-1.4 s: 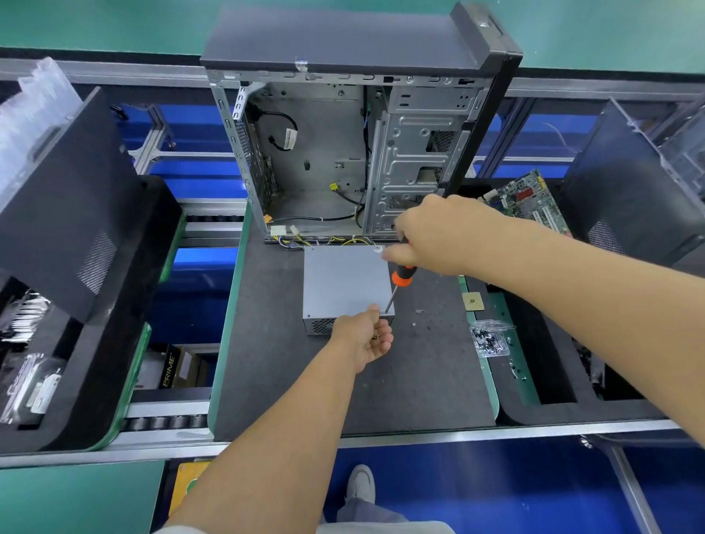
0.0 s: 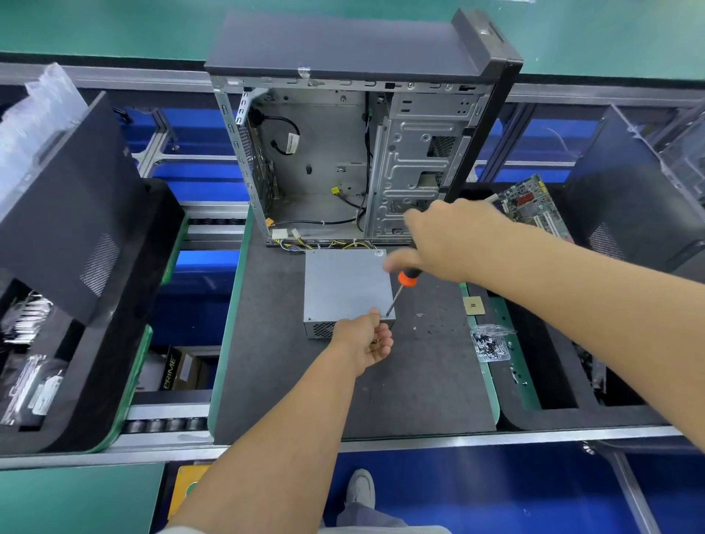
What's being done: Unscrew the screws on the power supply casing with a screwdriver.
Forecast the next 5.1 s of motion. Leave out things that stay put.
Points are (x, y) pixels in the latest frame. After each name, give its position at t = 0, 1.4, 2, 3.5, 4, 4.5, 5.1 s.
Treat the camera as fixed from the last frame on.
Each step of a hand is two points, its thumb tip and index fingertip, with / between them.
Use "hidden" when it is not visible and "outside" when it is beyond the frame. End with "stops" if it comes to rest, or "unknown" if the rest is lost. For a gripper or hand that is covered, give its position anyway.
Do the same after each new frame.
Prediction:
right hand: (396, 266)/(415, 238) (387, 265)/(411, 241) (391, 248)/(432, 228) (387, 252)/(422, 236) (397, 274)/(406, 244) (401, 253)/(416, 236) (397, 260)/(410, 240)

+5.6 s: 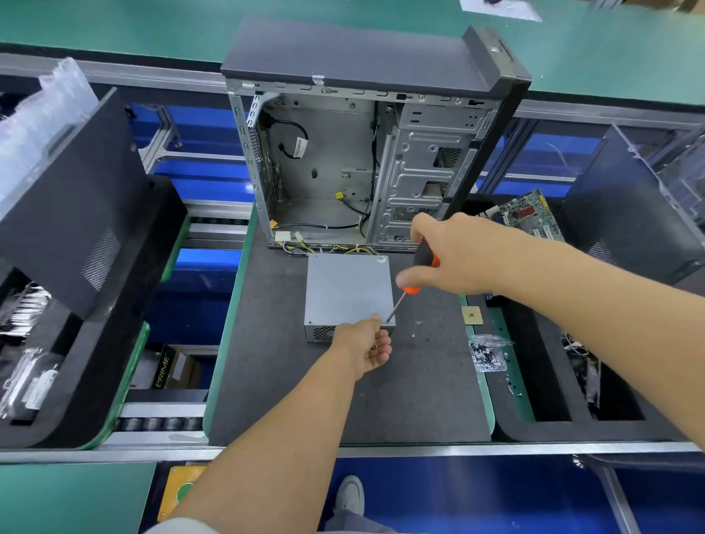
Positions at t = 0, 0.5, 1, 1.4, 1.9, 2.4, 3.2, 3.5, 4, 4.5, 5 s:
orange and black screwdriver: (412, 288) (411, 283) (410, 285) (414, 286) (417, 285) (421, 287) (433, 287) (433, 289) (433, 288) (436, 288) (442, 286)
right hand: (395, 270)/(425, 245) (407, 261)/(425, 243) (402, 270)/(417, 250) (401, 264)/(422, 246) (410, 261)/(433, 248) (421, 260)/(417, 241) (436, 249)/(447, 249) (439, 250)/(450, 252) (438, 249)/(449, 250) (443, 250)/(454, 254) (452, 249)/(463, 254)

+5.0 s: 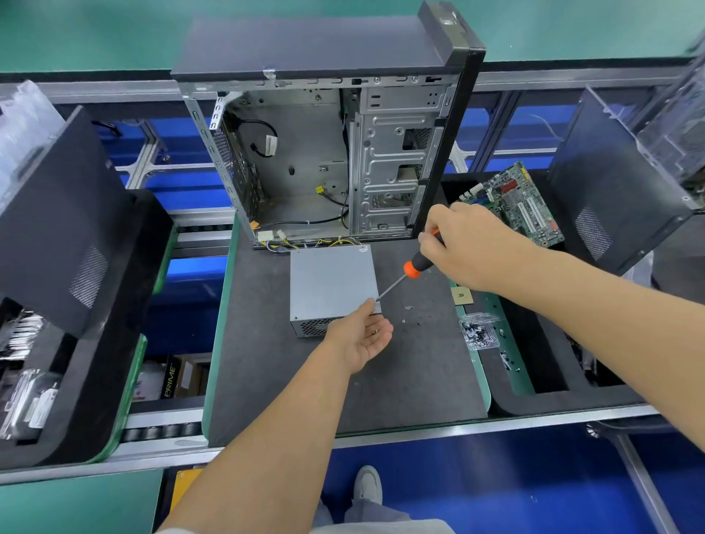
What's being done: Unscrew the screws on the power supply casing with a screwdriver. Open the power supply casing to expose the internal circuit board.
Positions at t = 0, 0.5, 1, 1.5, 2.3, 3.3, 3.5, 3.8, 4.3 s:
orange and black screwdriver: (414, 268) (432, 262) (462, 294) (473, 319) (447, 329) (408, 284) stops
left hand: (377, 301)/(385, 319) (378, 348)/(383, 348) (407, 338)/(415, 339) (411, 311)/(411, 314) (420, 329)/(419, 314) (311, 270)/(305, 289) (317, 274)/(309, 294) (317, 277)/(303, 297) (317, 273)/(311, 290)
right hand: (422, 230)/(435, 234) (441, 229)/(453, 233) (496, 296)/(484, 300) (501, 335)/(489, 333) (444, 350)/(457, 352) (350, 270)/(367, 299) (346, 273)/(357, 298) (351, 269)/(368, 299) (351, 270)/(364, 294)

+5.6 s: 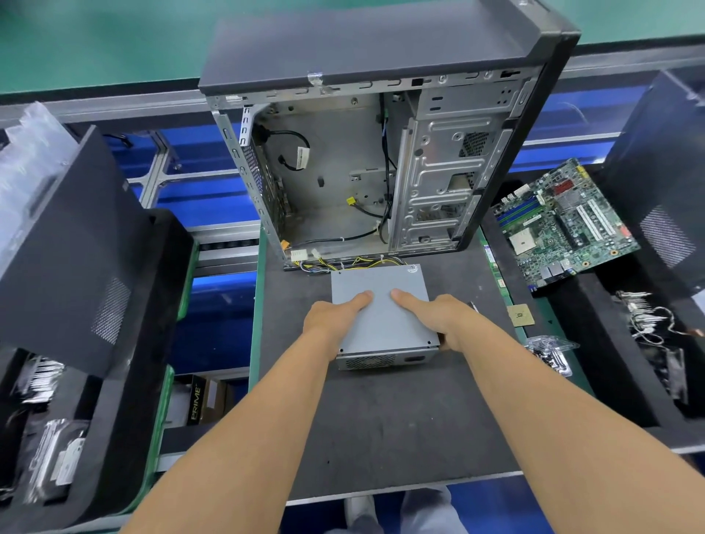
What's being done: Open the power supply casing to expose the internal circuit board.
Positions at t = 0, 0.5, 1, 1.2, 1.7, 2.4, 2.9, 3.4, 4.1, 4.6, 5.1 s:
left hand: (375, 292)/(356, 313) (365, 280)/(342, 303) (372, 278)/(352, 292) (371, 275)/(351, 289) (369, 276)/(351, 290) (369, 272)/(348, 288) (366, 275)/(349, 289) (364, 277)/(347, 292) (385, 365)/(381, 269) (383, 360)/(390, 279) (338, 273)/(321, 292)
right hand: (390, 292)/(410, 316) (400, 256)/(431, 286) (390, 271)/(415, 290) (389, 270)/(414, 289) (389, 267)/(410, 292) (382, 268)/(409, 290) (386, 271)/(408, 292) (389, 269)/(411, 285) (437, 284)/(433, 294) (439, 313)/(432, 323) (410, 261)/(408, 290)

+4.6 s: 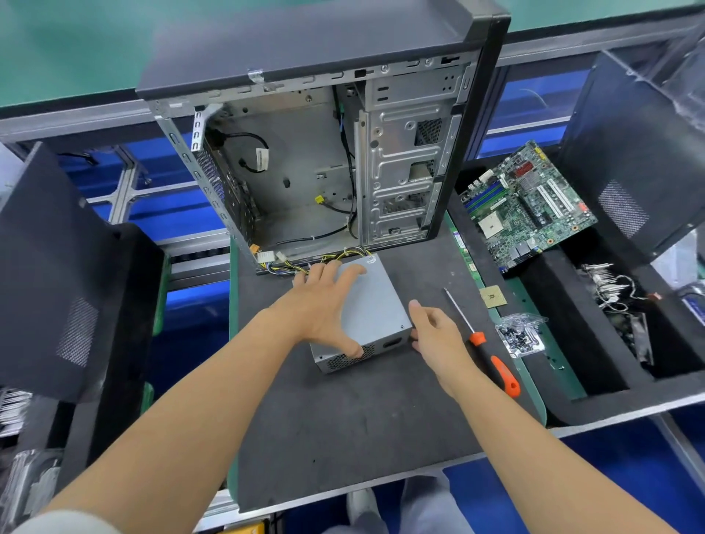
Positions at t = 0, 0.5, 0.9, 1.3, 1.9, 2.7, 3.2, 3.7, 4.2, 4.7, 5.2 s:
left hand: (359, 353)/(360, 272) (308, 272)/(295, 293) (335, 282)/(322, 297) (335, 278)/(317, 294) (338, 278)/(313, 288) (339, 284)/(326, 302) (339, 286)/(325, 306) (346, 288)/(328, 307) (345, 287)/(326, 305) (338, 289)/(316, 301) (336, 267)/(314, 294)
right hand: (411, 302)/(407, 312) (378, 253)/(381, 282) (352, 260)/(376, 283) (358, 261)/(381, 283) (362, 257)/(385, 278) (362, 271)/(384, 291) (357, 276)/(384, 294) (356, 279)/(386, 298) (357, 278)/(386, 297) (358, 281)/(377, 301) (349, 261)/(375, 284)

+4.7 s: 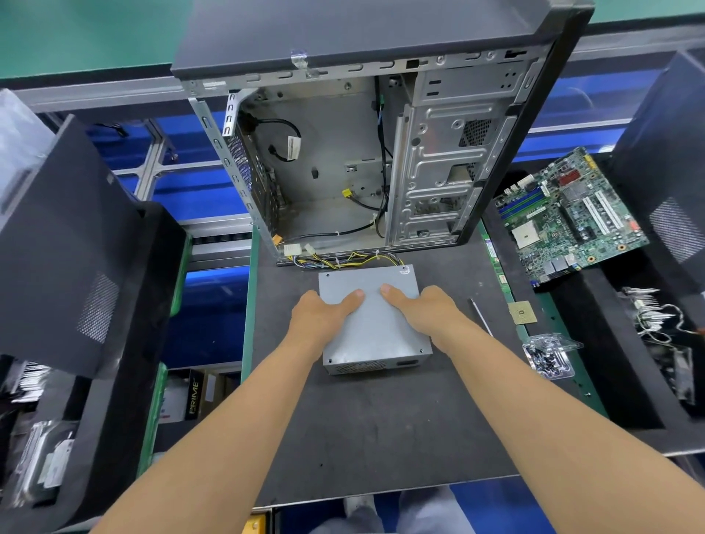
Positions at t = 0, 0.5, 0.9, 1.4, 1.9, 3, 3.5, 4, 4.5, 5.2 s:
gray metal power supply: (373, 317) (374, 318) (373, 318) (373, 318) (374, 317) (386, 355) (392, 358) (392, 357) (391, 357) (397, 355)
left hand: (360, 291)/(336, 300) (360, 268)/(334, 293) (360, 267)/(335, 289) (345, 276)/(333, 294) (379, 372)/(388, 272) (438, 368)/(381, 301) (344, 326)/(353, 329) (338, 356)/(348, 327) (338, 353)/(348, 331) (347, 351)/(364, 331)
right hand: (382, 285)/(399, 306) (375, 263)/(399, 289) (376, 262)/(406, 285) (391, 263)/(404, 292) (417, 311)/(414, 327) (432, 342)/(453, 321) (405, 335)/(436, 304) (389, 429)/(358, 307) (390, 418)/(350, 310) (395, 416)/(351, 309)

